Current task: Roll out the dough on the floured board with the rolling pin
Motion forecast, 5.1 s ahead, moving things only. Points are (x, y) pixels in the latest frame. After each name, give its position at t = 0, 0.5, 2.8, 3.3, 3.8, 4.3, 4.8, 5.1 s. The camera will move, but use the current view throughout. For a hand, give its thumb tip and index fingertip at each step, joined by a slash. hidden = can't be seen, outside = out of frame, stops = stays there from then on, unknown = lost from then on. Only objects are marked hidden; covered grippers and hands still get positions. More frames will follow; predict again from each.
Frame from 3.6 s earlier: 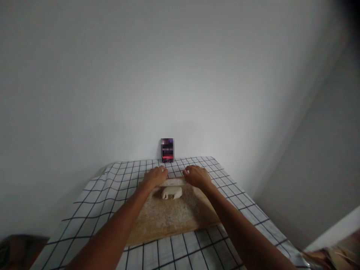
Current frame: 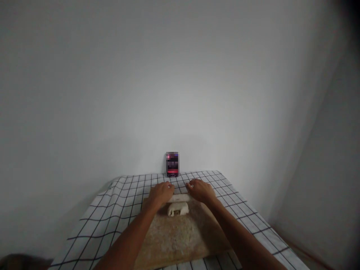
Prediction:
wooden rolling pin: (179, 198) (182, 211) (179, 210) (181, 211) (182, 213) (182, 203) (184, 207) (186, 216)
right hand: (188, 183)/(190, 189) (193, 204)/(192, 207) (190, 195)/(186, 190) unknown

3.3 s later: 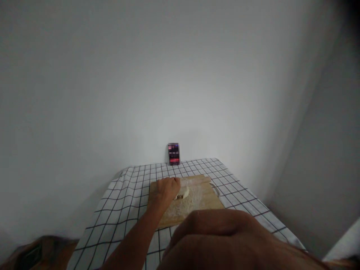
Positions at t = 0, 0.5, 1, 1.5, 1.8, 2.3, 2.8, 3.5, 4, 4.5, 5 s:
wooden rolling pin: (182, 190) (183, 191) (183, 184) (184, 186) (186, 193) (182, 181) (184, 184) (183, 182) (183, 181) (187, 190) (184, 186)

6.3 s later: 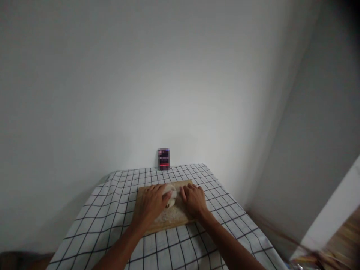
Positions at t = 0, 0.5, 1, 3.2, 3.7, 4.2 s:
wooden rolling pin: (174, 194) (169, 191) (168, 189) (170, 198) (169, 188) (171, 200)
left hand: (169, 190)/(167, 186) (160, 185)/(161, 182) unknown
right hand: (181, 186)/(183, 193) (177, 180)/(178, 183) (178, 178)/(178, 182) (179, 190)/(177, 193) (175, 176)/(178, 183) (180, 195)/(180, 193)

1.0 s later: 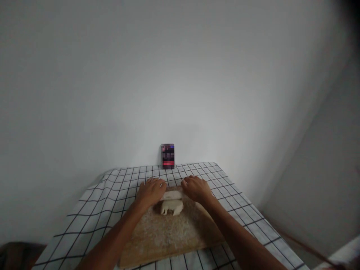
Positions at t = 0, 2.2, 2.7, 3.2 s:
wooden rolling pin: (173, 195) (175, 208) (173, 193) (176, 212)
right hand: (184, 182)/(185, 186) (186, 199)/(183, 200) (181, 179)/(185, 186) (187, 205)/(187, 201)

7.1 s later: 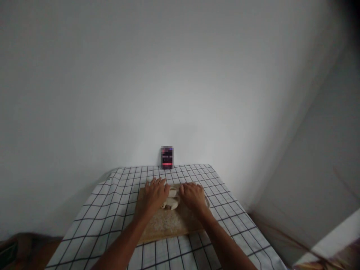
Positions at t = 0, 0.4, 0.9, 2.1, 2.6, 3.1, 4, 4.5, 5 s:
wooden rolling pin: (174, 194) (174, 202) (173, 206) (171, 189) (173, 181) (177, 178) (174, 199) (173, 194) (172, 199)
left hand: (166, 186)/(167, 181) (167, 198)/(167, 185) (166, 206)/(167, 191) unknown
right hand: (183, 186)/(183, 191) (183, 201)/(182, 195) (183, 207)/(181, 202) (176, 185)/(183, 190) (183, 173)/(187, 180) (186, 169)/(191, 179) (180, 185)/(185, 196) (179, 178)/(184, 187) (182, 185)/(182, 185)

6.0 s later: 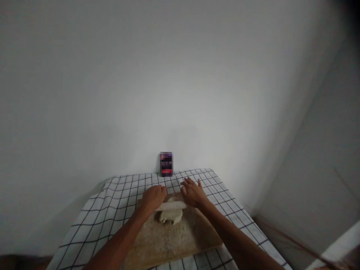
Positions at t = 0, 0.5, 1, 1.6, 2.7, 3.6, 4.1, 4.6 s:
wooden rolling pin: (173, 205) (174, 206) (174, 214) (170, 203) (175, 204) (171, 202) (173, 218) (172, 240)
right hand: (181, 188)/(180, 186) (181, 189)/(181, 190) (185, 200)/(182, 201) (179, 185)/(180, 186) (182, 197)/(182, 202) (178, 184)/(180, 188) (184, 209)/(185, 206) (177, 239)/(189, 228)

